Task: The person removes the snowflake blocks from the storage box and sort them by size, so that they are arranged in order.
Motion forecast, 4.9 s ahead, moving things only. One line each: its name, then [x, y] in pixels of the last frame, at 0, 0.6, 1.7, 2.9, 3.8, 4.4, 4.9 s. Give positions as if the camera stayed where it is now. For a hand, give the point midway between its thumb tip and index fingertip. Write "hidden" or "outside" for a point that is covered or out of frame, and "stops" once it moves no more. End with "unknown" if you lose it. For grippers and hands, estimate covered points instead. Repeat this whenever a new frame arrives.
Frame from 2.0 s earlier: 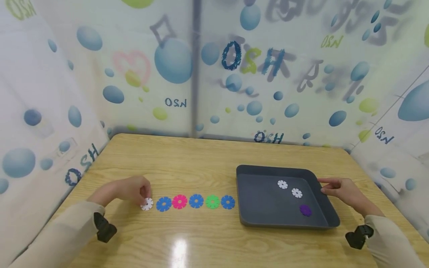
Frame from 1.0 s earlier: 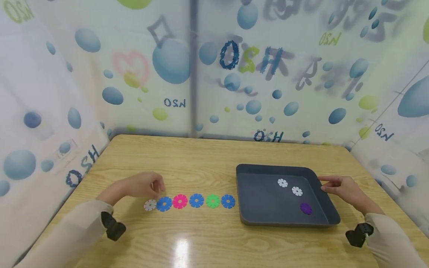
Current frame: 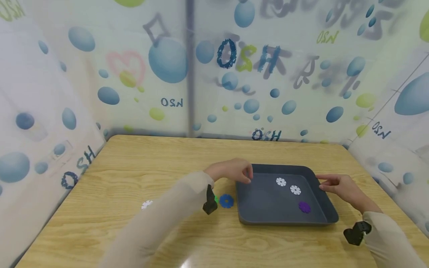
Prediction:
white snowflake block: [281, 182] [281, 182] [280, 183] [274, 185] [225, 170] [171, 183] [140, 202]
left hand: [246, 181] [274, 180] [277, 184] [271, 183] [222, 168] [168, 179] [140, 198]

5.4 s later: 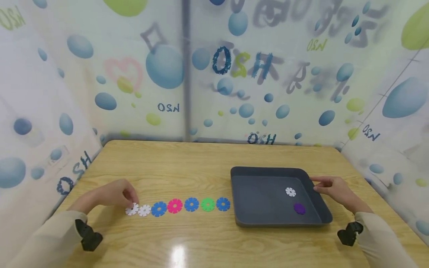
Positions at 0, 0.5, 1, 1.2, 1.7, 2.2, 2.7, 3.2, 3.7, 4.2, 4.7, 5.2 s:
white snowflake block: [290, 192] [290, 192] [290, 192] [290, 192] [290, 192] [290, 192] [290, 192] [290, 192] [291, 192] [291, 192] [290, 191] [279, 182]
left hand: [131, 206] [130, 205] [133, 201] [142, 196] [195, 186] [250, 184] [277, 187] [286, 189] [287, 192] [286, 192] [286, 187] [277, 179]

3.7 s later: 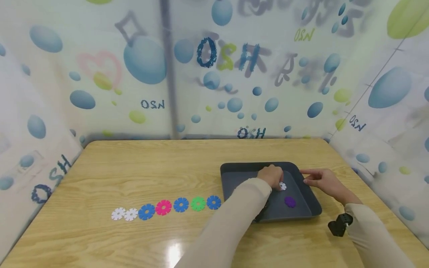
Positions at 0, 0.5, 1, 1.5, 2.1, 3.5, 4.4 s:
white snowflake block: [282, 186] [281, 186] [280, 185] [269, 177] [233, 177] [102, 217] [103, 214]
left hand: [277, 187] [276, 187] [276, 182] [267, 175] [232, 174] [100, 213] [102, 210]

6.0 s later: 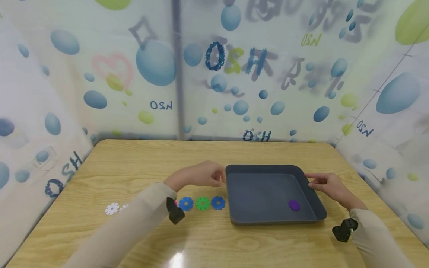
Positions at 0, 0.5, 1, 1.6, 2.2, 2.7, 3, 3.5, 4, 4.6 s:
purple snowflake block: [294, 205] [294, 205] [294, 205] [296, 205] [293, 205] [280, 195] [261, 189] [223, 184] [178, 180] [120, 188]
left hand: [218, 184] [265, 192] [297, 201] [297, 207] [289, 207] [278, 194] [261, 189] [223, 182] [177, 178] [120, 186]

